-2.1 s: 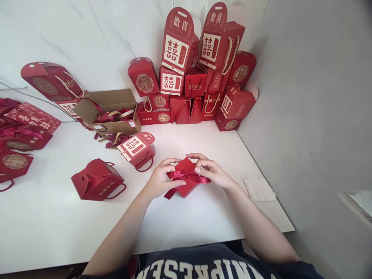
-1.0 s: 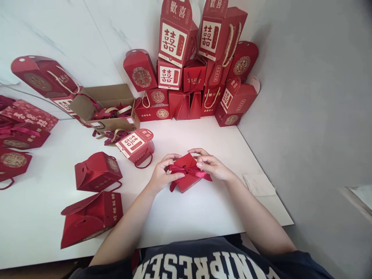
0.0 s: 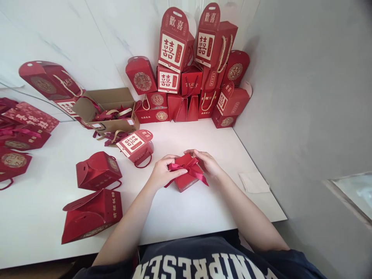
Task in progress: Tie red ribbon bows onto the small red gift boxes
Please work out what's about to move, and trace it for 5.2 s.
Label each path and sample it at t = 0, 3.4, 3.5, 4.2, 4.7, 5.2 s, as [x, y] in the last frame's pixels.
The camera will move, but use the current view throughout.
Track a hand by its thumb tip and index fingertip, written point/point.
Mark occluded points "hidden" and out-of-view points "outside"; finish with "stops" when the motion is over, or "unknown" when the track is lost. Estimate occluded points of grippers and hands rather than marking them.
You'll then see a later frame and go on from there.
red gift box with ribbon bow: [187, 171] [196, 191] stops
small double-happiness box: [135, 146] [175, 128] [173, 125] [168, 122] [174, 121] [174, 121]
small red box with gold lettering: [93, 215] [216, 122] [214, 122] [205, 119] [211, 111] [211, 111]
red folded-top box with gold emblem: hidden [178, 158] [178, 158] [178, 158] [178, 158] [204, 145]
double-happiness box with rope handle: hidden [80, 177] [80, 177] [80, 177] [80, 177] [137, 158]
double-happiness box with rope handle: hidden [60, 213] [60, 213] [60, 213] [60, 213] [111, 180]
left hand: [185, 170]/[178, 172] [179, 133]/[166, 122] [179, 131]/[165, 120] [164, 125]/[160, 120] [167, 134]/[162, 126] unknown
right hand: [194, 151]/[193, 162] [195, 137]/[203, 123] [193, 135]/[197, 122] [203, 126]/[208, 117] [181, 153]/[175, 139] [198, 144]/[198, 132]

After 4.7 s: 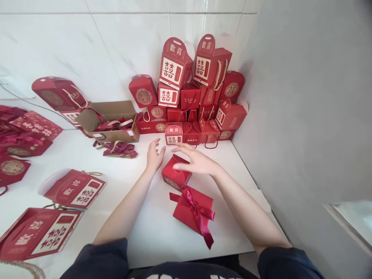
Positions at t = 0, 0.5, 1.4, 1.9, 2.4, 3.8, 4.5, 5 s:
red folded-top box with gold emblem: [176, 173] [202, 159] [230, 142] [235, 147] stops
double-happiness box with rope handle: [76, 189] [135, 170] [212, 146] stops
double-happiness box with rope handle: [42, 232] [97, 199] [185, 145] [190, 149] stops
red box with white-backed flap: hidden hidden [117, 175] [117, 175] [117, 175] [214, 108] [212, 117] [212, 117]
red box with gold script and rope: hidden hidden [82, 214] [82, 214] [96, 214] [192, 118] stops
red folded-top box with gold emblem: hidden hidden hidden hidden hidden [91, 202] [91, 202] [111, 198]
right hand: [178, 168]/[173, 153] [196, 158]/[196, 146] [227, 138]/[225, 133] [220, 143]/[217, 135] [147, 173]/[139, 153] [203, 116]/[212, 103] [158, 140]/[156, 127] [109, 222]/[109, 186]

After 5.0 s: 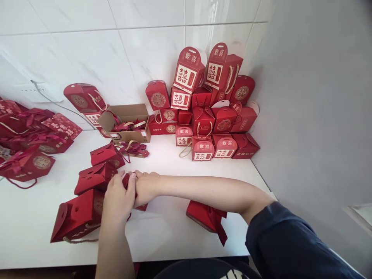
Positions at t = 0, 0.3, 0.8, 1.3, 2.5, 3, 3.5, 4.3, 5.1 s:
red folded-top box with gold emblem: [131, 188] [166, 173] [187, 161] hidden [256, 128] stops
red box with gold script and red cord: [94, 178] [94, 178] [94, 178] [94, 178] [150, 172] [192, 167] [190, 164] hidden [256, 100]
red emblem box with gold rope: [78, 217] [78, 217] [78, 217] [78, 217] [126, 199] [165, 171] [162, 163] [221, 100] [229, 101]
left hand: [135, 173]/[129, 170] [168, 172]/[166, 163] [178, 179]/[177, 173] [174, 180]/[177, 178] [153, 179]/[141, 171] [170, 182]/[167, 151] [163, 171]/[158, 145] [226, 102]/[222, 84] [202, 115]/[195, 103]
right hand: [128, 210]/[127, 179] [169, 184]/[157, 156] [186, 179]/[172, 154] unknown

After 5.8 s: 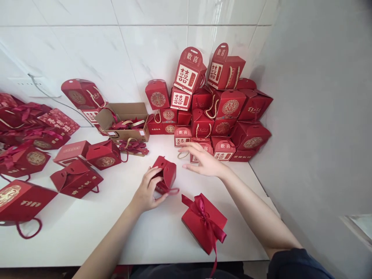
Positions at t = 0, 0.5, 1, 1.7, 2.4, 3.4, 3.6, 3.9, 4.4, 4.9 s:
red emblem box with red cord: [104, 155] [104, 155] [104, 155] [104, 155] [104, 155] [104, 155] [104, 155] [109, 154] [177, 171] [186, 169]
small red box with cord handle: [163, 174] [168, 175] [229, 131] [226, 135] stops
red box with gold lettering: hidden hidden hidden [78, 212] [102, 203] [188, 118] [182, 124] stops
left hand: [164, 191]/[163, 177] [167, 186]/[155, 165] [180, 176]/[179, 159] [197, 163]/[192, 146] [115, 195]/[98, 179] [181, 125]/[177, 110] [142, 134]/[129, 124] [122, 151]/[103, 144] [174, 180]/[168, 153] [181, 185]/[179, 164]
right hand: [185, 168]/[178, 152] [173, 188]/[162, 161] [228, 143]/[227, 115] [221, 138]/[224, 120] [231, 139]/[228, 126] [240, 137]/[236, 128] [240, 138]/[236, 129] [236, 140]/[232, 132] [206, 162]/[199, 153] [186, 181]/[179, 156]

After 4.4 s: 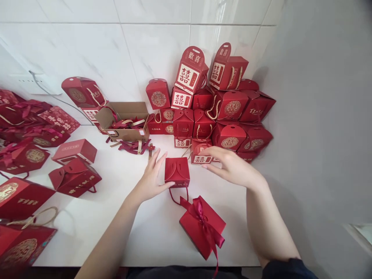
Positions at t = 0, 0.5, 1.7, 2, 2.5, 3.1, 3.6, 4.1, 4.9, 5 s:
red emblem box with red cord: [177, 172] [186, 170] [207, 106] stops
red box with large gold emblem: hidden [94, 195] [104, 191] [145, 167] [184, 108] stops
red folded-top box with gold rope: hidden hidden [54, 201] [54, 201] [54, 201] [54, 201] [80, 192] [133, 188] [197, 144] [204, 139]
left hand: [173, 181]/[167, 154] [180, 187]/[179, 165] [116, 182]/[88, 174] [151, 175]/[148, 149] [181, 107]/[182, 82] [136, 150]/[129, 138] [105, 179]/[86, 169] [132, 191]/[120, 167] [161, 173]/[161, 164] [162, 174]/[164, 166]
right hand: [206, 165]/[199, 155] [185, 183]/[179, 157] [215, 136]/[225, 113] [226, 137]/[233, 117] [244, 133]/[246, 118] [235, 134]/[235, 120] [230, 137]/[230, 124] [226, 139]/[225, 127] [197, 156]/[192, 130] [200, 148]/[198, 126]

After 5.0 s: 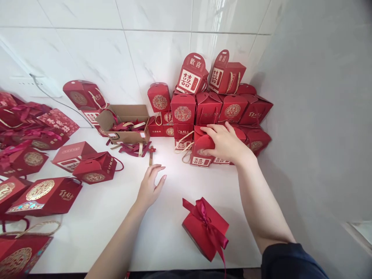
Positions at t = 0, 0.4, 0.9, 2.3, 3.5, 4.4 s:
red box with gold text and red cord: [95, 167] [95, 167] [109, 172] [166, 145] [165, 137] [163, 139]
bunch of loose ribbons: [134, 149] [134, 149] [134, 149] hidden [116, 156] [116, 156]
left hand: [164, 177]/[166, 169] [116, 171]/[106, 161] [115, 170]/[98, 161] unknown
right hand: [202, 150]/[200, 129] [202, 145]/[206, 121] [214, 144]/[218, 123] [196, 154]/[194, 155] [199, 156]/[195, 157] [200, 159]/[197, 158]

